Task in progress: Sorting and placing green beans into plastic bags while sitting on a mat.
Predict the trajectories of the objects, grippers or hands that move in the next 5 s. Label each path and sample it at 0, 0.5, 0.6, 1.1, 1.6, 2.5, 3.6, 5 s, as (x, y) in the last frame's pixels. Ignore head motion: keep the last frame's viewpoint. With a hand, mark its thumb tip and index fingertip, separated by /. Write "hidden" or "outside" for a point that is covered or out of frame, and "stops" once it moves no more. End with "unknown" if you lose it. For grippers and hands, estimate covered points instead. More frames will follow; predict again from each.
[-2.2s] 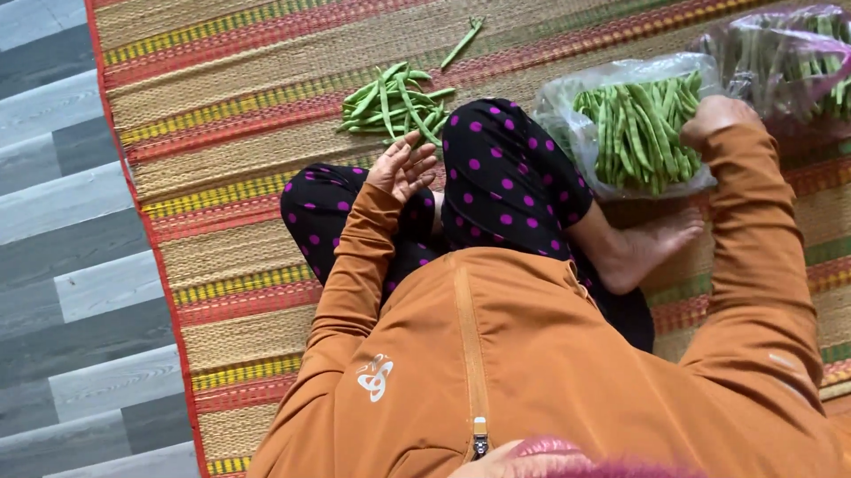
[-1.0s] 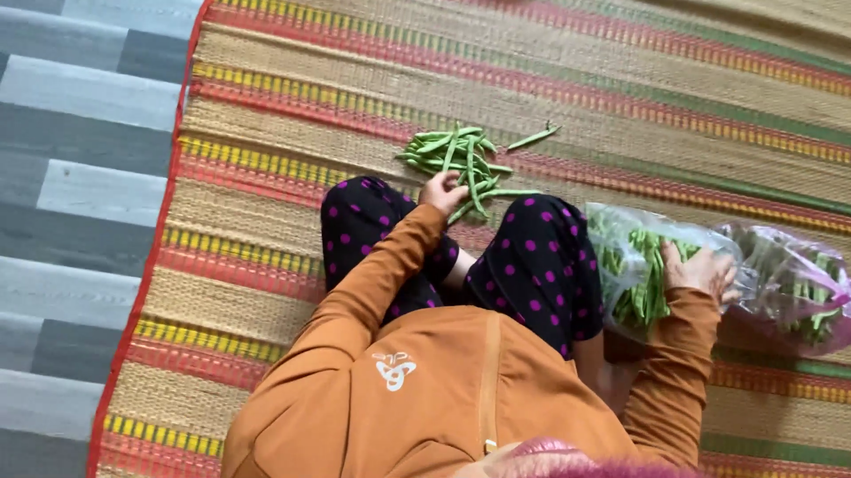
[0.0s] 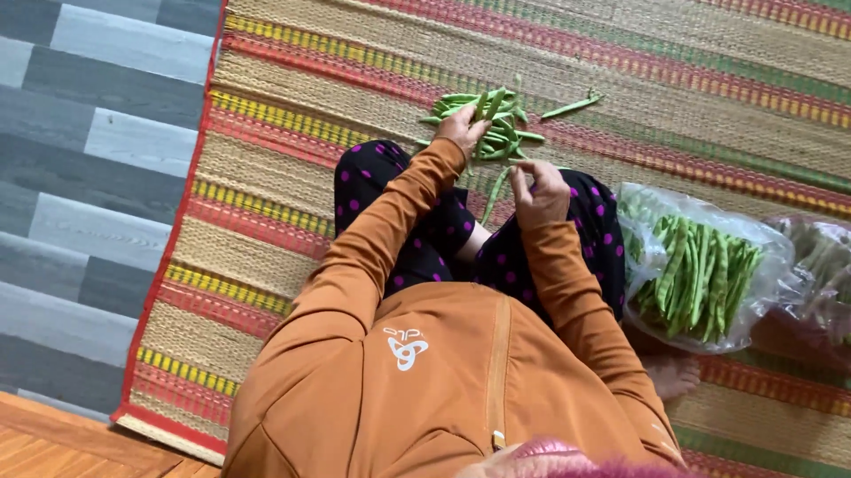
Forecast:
bunch of green beans: (489, 106) (495, 159) (532, 153) (539, 135) (566, 205) (571, 200) (522, 158) (503, 165)
left hand: (490, 124)/(482, 118) (489, 164)/(486, 162) (481, 157)/(476, 154) (518, 158)/(522, 137) (510, 178)/(538, 127) (508, 135)/(517, 110) (460, 153)/(467, 148) (457, 132)/(456, 98)
right hand: (513, 166)/(512, 167) (536, 122)/(513, 129) (547, 125)/(533, 126) (533, 121)/(528, 131) (571, 183)/(568, 187) (563, 178)/(569, 181) (527, 128)/(522, 134) (502, 141)/(495, 134)

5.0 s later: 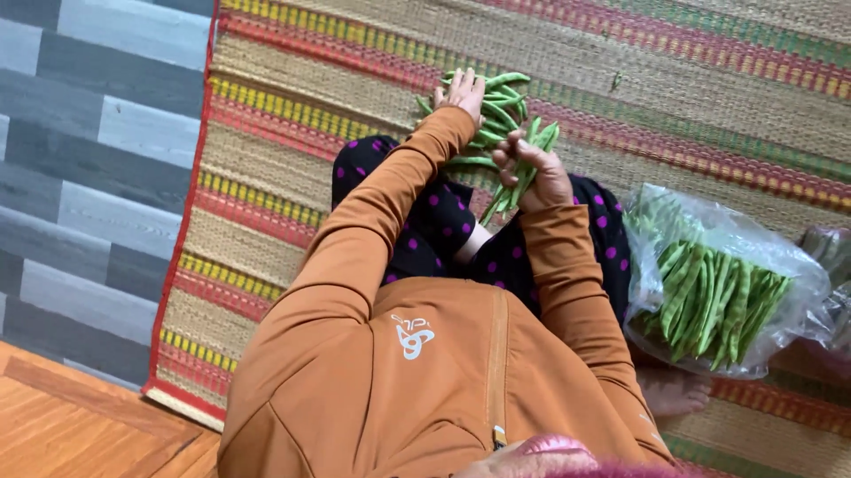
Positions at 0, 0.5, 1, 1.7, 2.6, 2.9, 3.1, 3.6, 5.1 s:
bunch of green beans: (524, 169) (546, 151) (554, 145) (544, 149) (551, 143) (548, 142) (532, 148) (523, 152) (540, 167)
handful of green beans: hidden (489, 115) (477, 107) (477, 107) (476, 85) (473, 129) (480, 151) (474, 159) (491, 168)
left hand: (479, 118)/(479, 80) (473, 122)/(474, 98) (502, 178)/(502, 181) (487, 184)/(490, 170) (477, 104)/(469, 91) (488, 126)/(482, 123) (495, 148)/(489, 141) (494, 163)/(487, 157) (513, 160)/(514, 167)
right hand: (524, 143)/(516, 134) (565, 122)/(560, 120) (571, 119)/(564, 113) (557, 124)/(551, 120) (560, 115)/(549, 121) (550, 114)/(542, 112) (528, 117)/(520, 111) (510, 128)/(512, 121) (536, 138)/(527, 134)

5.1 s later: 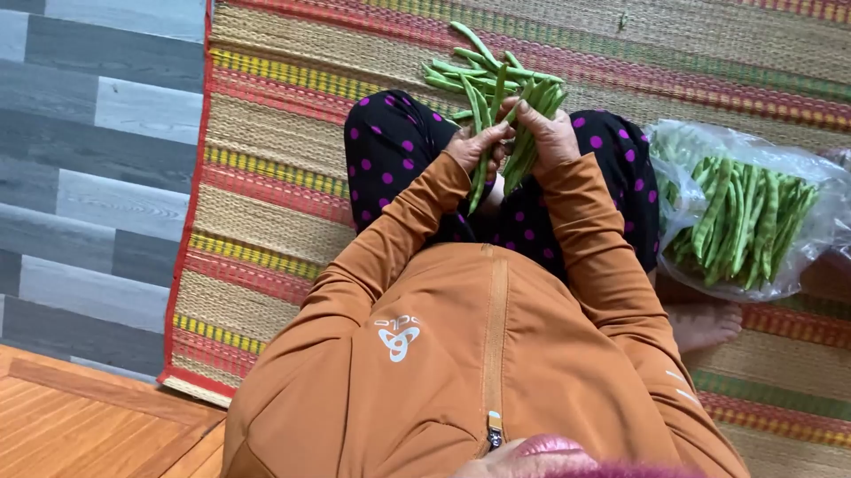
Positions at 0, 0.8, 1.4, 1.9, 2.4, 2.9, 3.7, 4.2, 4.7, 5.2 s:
clear plastic bag of green beans: (742, 212) (742, 212) (742, 212) (742, 212) (742, 212) (742, 212) (776, 216) (753, 206) (715, 220) (715, 220)
bunch of green beans: (532, 130) (527, 141) (620, 213) (761, 212) (747, 194) hidden hidden hidden hidden hidden
handful of green beans: (481, 135) (494, 83) stops
left hand: (503, 125)/(506, 134) (495, 37)/(491, 29) (576, 112)/(599, 92) (688, 252)/(723, 214) (764, 153)/(770, 162) (786, 178)/(797, 185) (778, 179)/(778, 185) (754, 189)/(773, 182) (667, 215)/(699, 182) (489, 96)/(446, 65)
right hand: (525, 99)/(517, 97) (513, 130)/(512, 118) (608, 201)/(605, 176) (752, 231)/(769, 211) (740, 192)/(781, 179) (736, 207)/(745, 206) (708, 255)/(721, 257) (718, 269)/(730, 274) (737, 250)/(757, 254) (473, 153)/(472, 145)

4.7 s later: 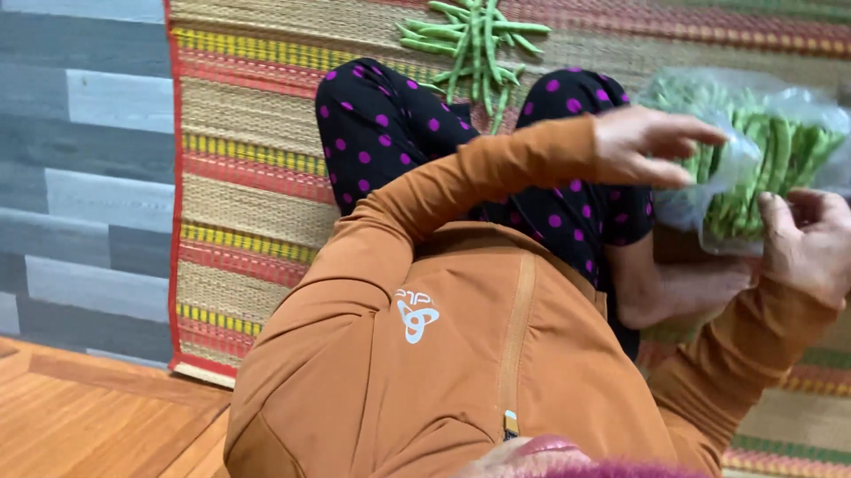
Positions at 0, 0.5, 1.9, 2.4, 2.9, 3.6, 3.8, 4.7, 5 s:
bunch of green beans: hidden hidden (513, 85) (544, 72) (530, 71) (536, 63) (539, 67) (560, 57) (556, 60)
left hand: (681, 174)/(717, 133) (481, 53)/(430, 23) (449, 85)/(443, 44) (443, 57)/(440, 48) (477, 93)/(466, 88) (468, 92)/(468, 73) (467, 76)/(464, 70) (516, 112)/(503, 95) (501, 106)/(490, 103)
right hand: (763, 202)/(787, 205) (461, 125)/(458, 117) (533, 32)/(500, 48) (587, 11)/(559, 30) (551, 19)/(525, 16) (550, 14)/(539, 30) (534, 20)/(528, 18) (599, 6)/(572, 20) (561, 14)/(550, 13)

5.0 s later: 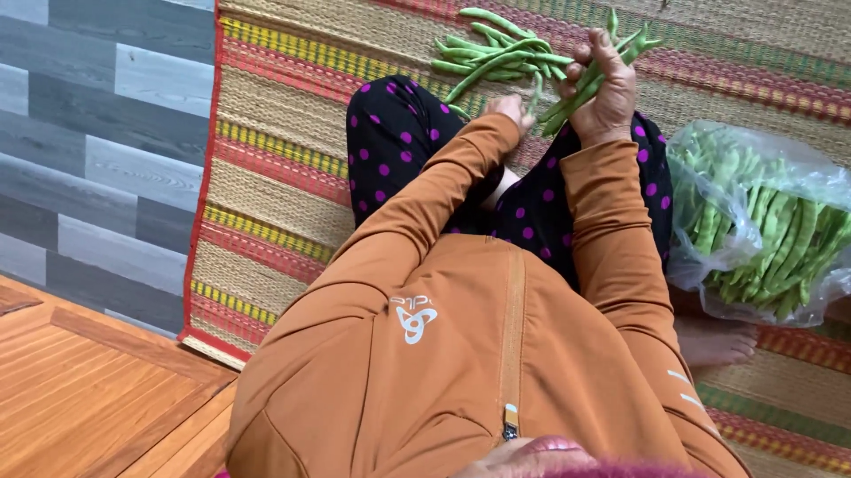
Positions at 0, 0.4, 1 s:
bunch of green beans: (594, 80) (572, 87) (569, 83)
left hand: (529, 117)/(518, 113) (528, 85)/(533, 82) (495, 89)/(503, 23)
right hand: (607, 36)/(597, 33) (567, 50)/(560, 53) (578, 45)/(572, 54)

